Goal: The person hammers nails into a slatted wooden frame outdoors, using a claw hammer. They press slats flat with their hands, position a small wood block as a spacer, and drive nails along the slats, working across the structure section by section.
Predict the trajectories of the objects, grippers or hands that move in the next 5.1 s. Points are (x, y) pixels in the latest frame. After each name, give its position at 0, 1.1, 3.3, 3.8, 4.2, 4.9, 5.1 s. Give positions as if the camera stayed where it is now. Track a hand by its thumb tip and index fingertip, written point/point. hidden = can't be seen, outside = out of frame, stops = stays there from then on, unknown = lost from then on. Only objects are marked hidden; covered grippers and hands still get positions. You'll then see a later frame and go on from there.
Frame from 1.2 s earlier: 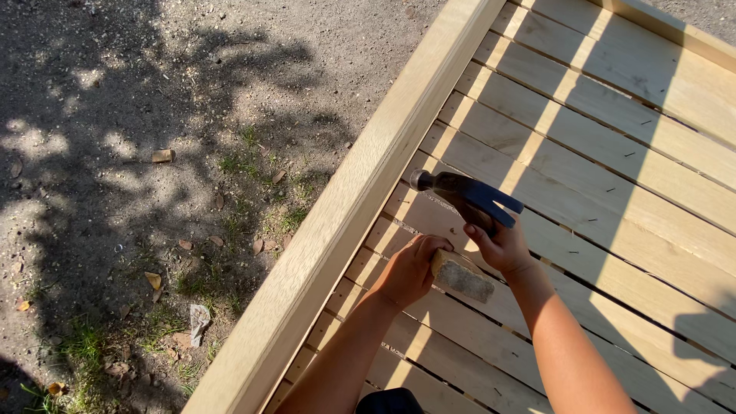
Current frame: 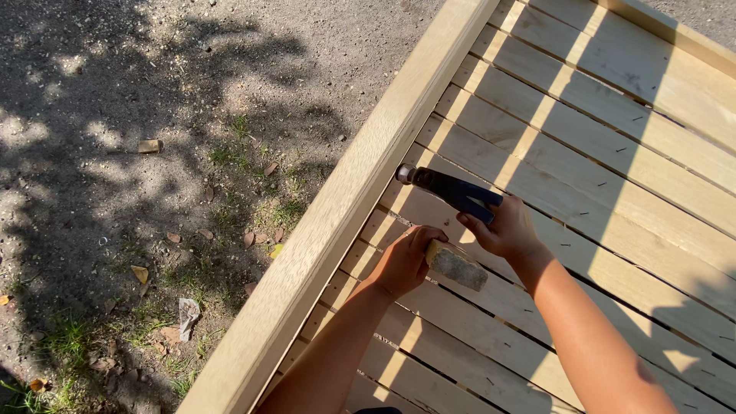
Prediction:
claw hammer with wooden handle: (458, 194) (535, 246) hidden hidden hidden (480, 258) (500, 269)
small wood block: (453, 266) (493, 258) (411, 330) (411, 330) (411, 330) (465, 285) (482, 308)
left hand: (429, 254)/(441, 236) (491, 267)/(468, 243) (500, 240)/(486, 234) unknown
right hand: (453, 215)/(461, 211) (516, 230)/(516, 245) (463, 221)/(462, 219) (411, 230)/(392, 215) unknown

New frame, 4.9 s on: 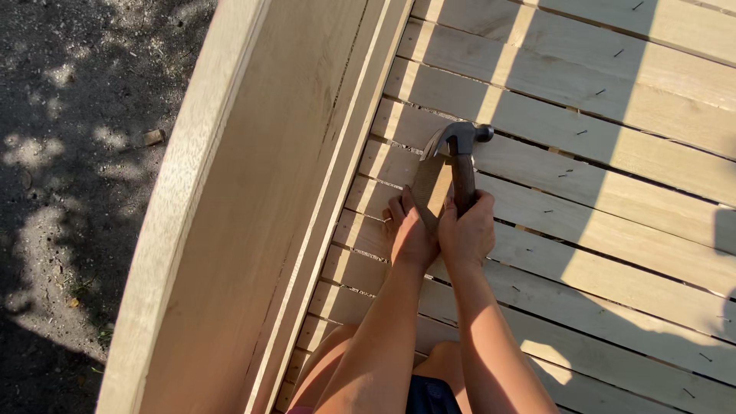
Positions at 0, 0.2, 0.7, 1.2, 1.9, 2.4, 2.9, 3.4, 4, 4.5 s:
claw hammer with wooden handle: (462, 178) (480, 183) (409, 167) (459, 185) (552, 208) (403, 140) (440, 147) (607, 256) (587, 263) (587, 263)
small wood block: (431, 201) (443, 217) (414, 240) (414, 240) (483, 244) (490, 235) (490, 235) (499, 257) (495, 251) (495, 251)
left hand: (443, 226)/(405, 188) (429, 225)/(411, 194) (378, 222)/(369, 193) (396, 228)/(369, 193) (452, 235)/(434, 195) (390, 209)/(383, 170) (398, 203)/(383, 166) (469, 292)/(455, 243) (463, 279)/(444, 238) (466, 273)/(447, 232)
right hand: (450, 194)/(475, 191) (460, 199)/(471, 207) (402, 191)/(421, 196) (449, 203)/(466, 212) (520, 224)/(533, 225) (404, 161)/(420, 157) (432, 165)/(450, 173) (577, 293)/(612, 283) (534, 327)/(582, 330) (533, 320)/(585, 326)

